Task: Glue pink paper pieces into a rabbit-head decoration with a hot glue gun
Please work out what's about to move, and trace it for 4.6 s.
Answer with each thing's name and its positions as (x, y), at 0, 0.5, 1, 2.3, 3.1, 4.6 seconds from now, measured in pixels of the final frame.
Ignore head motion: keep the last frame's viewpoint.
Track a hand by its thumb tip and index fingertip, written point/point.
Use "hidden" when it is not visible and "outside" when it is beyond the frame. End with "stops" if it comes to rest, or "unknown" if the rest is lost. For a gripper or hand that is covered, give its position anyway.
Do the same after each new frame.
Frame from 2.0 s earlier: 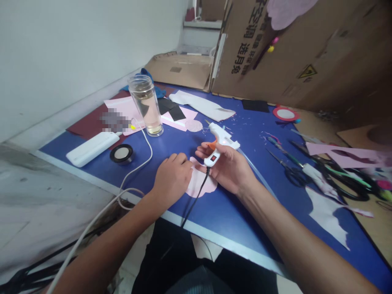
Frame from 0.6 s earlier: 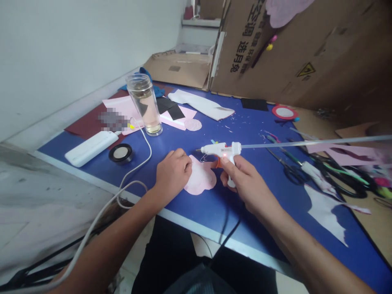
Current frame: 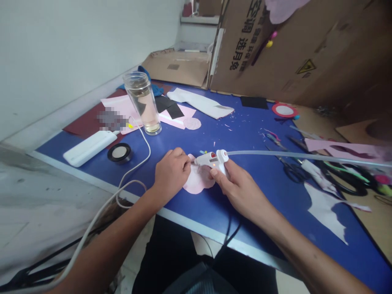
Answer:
white hot glue gun: (215, 159) (213, 159) (214, 158) (214, 158) (218, 157) (230, 154)
right hand: (211, 168)/(207, 168) (210, 167)/(214, 175) (210, 167)/(212, 174) (212, 168)/(213, 173) (214, 166)/(217, 175) (223, 161)/(225, 176)

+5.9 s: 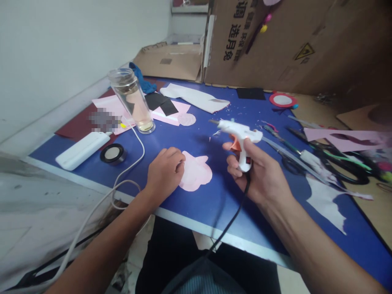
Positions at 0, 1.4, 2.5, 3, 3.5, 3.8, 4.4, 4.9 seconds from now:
white hot glue gun: (241, 134) (248, 130) (184, 129) (176, 132) stops
pink paper rabbit-head cutout: (194, 172) (194, 172) (194, 172) (194, 172) (193, 169) (195, 170) (230, 162) (264, 146)
left hand: (178, 163)/(184, 165) (173, 158)/(183, 158) (180, 147)/(179, 153) (167, 153)/(164, 153) (188, 186)/(191, 186) (189, 188)/(193, 191) (214, 145)/(209, 141) (272, 130)/(256, 133)
right hand: (242, 136)/(233, 139) (247, 131)/(236, 133) (178, 137)/(178, 133) (209, 152)/(208, 144) (209, 154)/(211, 147) (205, 162)/(212, 146) (247, 154)/(243, 129) (283, 133)/(274, 114)

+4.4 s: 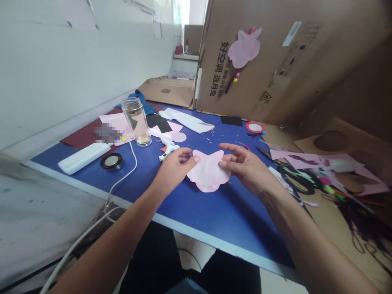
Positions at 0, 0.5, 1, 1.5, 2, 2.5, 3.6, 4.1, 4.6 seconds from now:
pink paper rabbit-head cutout: (208, 171) (228, 160) (234, 159) (232, 161) (231, 163) (235, 165) (235, 168) (233, 162) (234, 160)
left hand: (198, 158)/(195, 155) (236, 148)/(228, 150) (237, 140)/(226, 154) (234, 141)/(227, 151) (236, 149)/(224, 154) (240, 150)/(227, 157) (242, 156)/(233, 157) (240, 151)/(231, 153) (239, 150)/(230, 150)
right hand: (218, 164)/(220, 147) (242, 150)/(241, 138) (244, 149)/(244, 139) (242, 150)/(242, 139) (241, 150)/(240, 140) (237, 154)/(240, 141) (240, 153)/(240, 142) (243, 153)/(243, 142) (255, 142)/(246, 141)

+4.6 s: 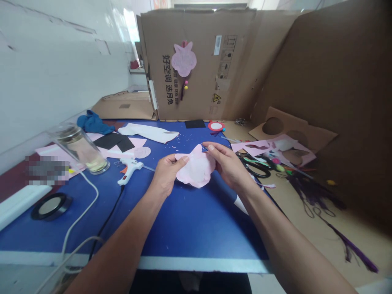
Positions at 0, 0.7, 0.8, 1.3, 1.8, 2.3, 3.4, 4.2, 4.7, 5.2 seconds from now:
pink paper rabbit-head cutout: (195, 167) (191, 169) (191, 167) (190, 166) (191, 166) (191, 168) (187, 165) stops
left hand: (193, 157)/(189, 158) (194, 157)/(187, 159) (193, 156)/(186, 158) (192, 155)/(185, 157) (193, 155)/(186, 158) (194, 158)/(188, 160) (189, 153)/(183, 156) (188, 152)/(182, 155) (183, 150)/(177, 153) (187, 150)/(183, 153)
right hand: (206, 146)/(202, 145) (194, 167)/(195, 149) (193, 167)/(194, 149) (195, 161)/(196, 147) (195, 159)/(197, 147) (197, 157)/(198, 146) (196, 160)/(194, 160) (206, 153)/(206, 157) (214, 149)/(215, 143) (195, 161)/(196, 149)

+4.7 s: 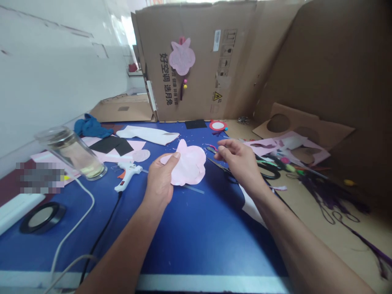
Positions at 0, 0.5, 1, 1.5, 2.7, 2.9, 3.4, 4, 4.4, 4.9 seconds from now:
pink paper rabbit-head cutout: (187, 164) (189, 164) (196, 155) (199, 153) (191, 150) (191, 149) (191, 149) (195, 151) (192, 148) (190, 146)
left hand: (184, 151)/(178, 156) (188, 152)/(184, 155) (195, 156)/(191, 159) (199, 159)/(195, 162) (199, 159)/(194, 161) (199, 161)/(195, 162) (198, 159)/(193, 158) (200, 162)/(197, 164) (198, 161)/(194, 163) (196, 159)/(192, 162)
right hand: (217, 149)/(218, 143) (197, 164)/(198, 150) (203, 155)/(206, 145) (203, 155)/(205, 145) (200, 159)/(204, 149) (199, 160)/(203, 150) (199, 161)/(202, 149) (203, 155)/(205, 146) (199, 160)/(203, 153) (196, 166)/(200, 152)

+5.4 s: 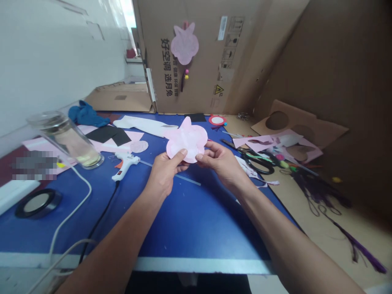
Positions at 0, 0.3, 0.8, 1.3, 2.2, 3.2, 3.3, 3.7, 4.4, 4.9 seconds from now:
pink paper rabbit-head cutout: (187, 141) (188, 142) (187, 143) (188, 143) (191, 140) (196, 141) (196, 141) (194, 143) (193, 143) (189, 142)
left hand: (191, 149)/(188, 150) (192, 150)/(188, 151) (194, 151)/(190, 148) (194, 150)/(188, 149) (189, 144)/(187, 152) (197, 160)/(194, 156) (197, 160)/(194, 156) (196, 157)/(192, 156) (195, 152)/(192, 154) (194, 152)/(191, 153)
right hand: (194, 156)/(197, 145) (199, 151)/(201, 143) (197, 154)/(200, 143) (197, 153)/(200, 144) (199, 151)/(203, 142) (200, 149)/(204, 142) (200, 149)/(204, 142) (199, 150)/(203, 143) (198, 151)/(202, 143) (195, 155)/(199, 145)

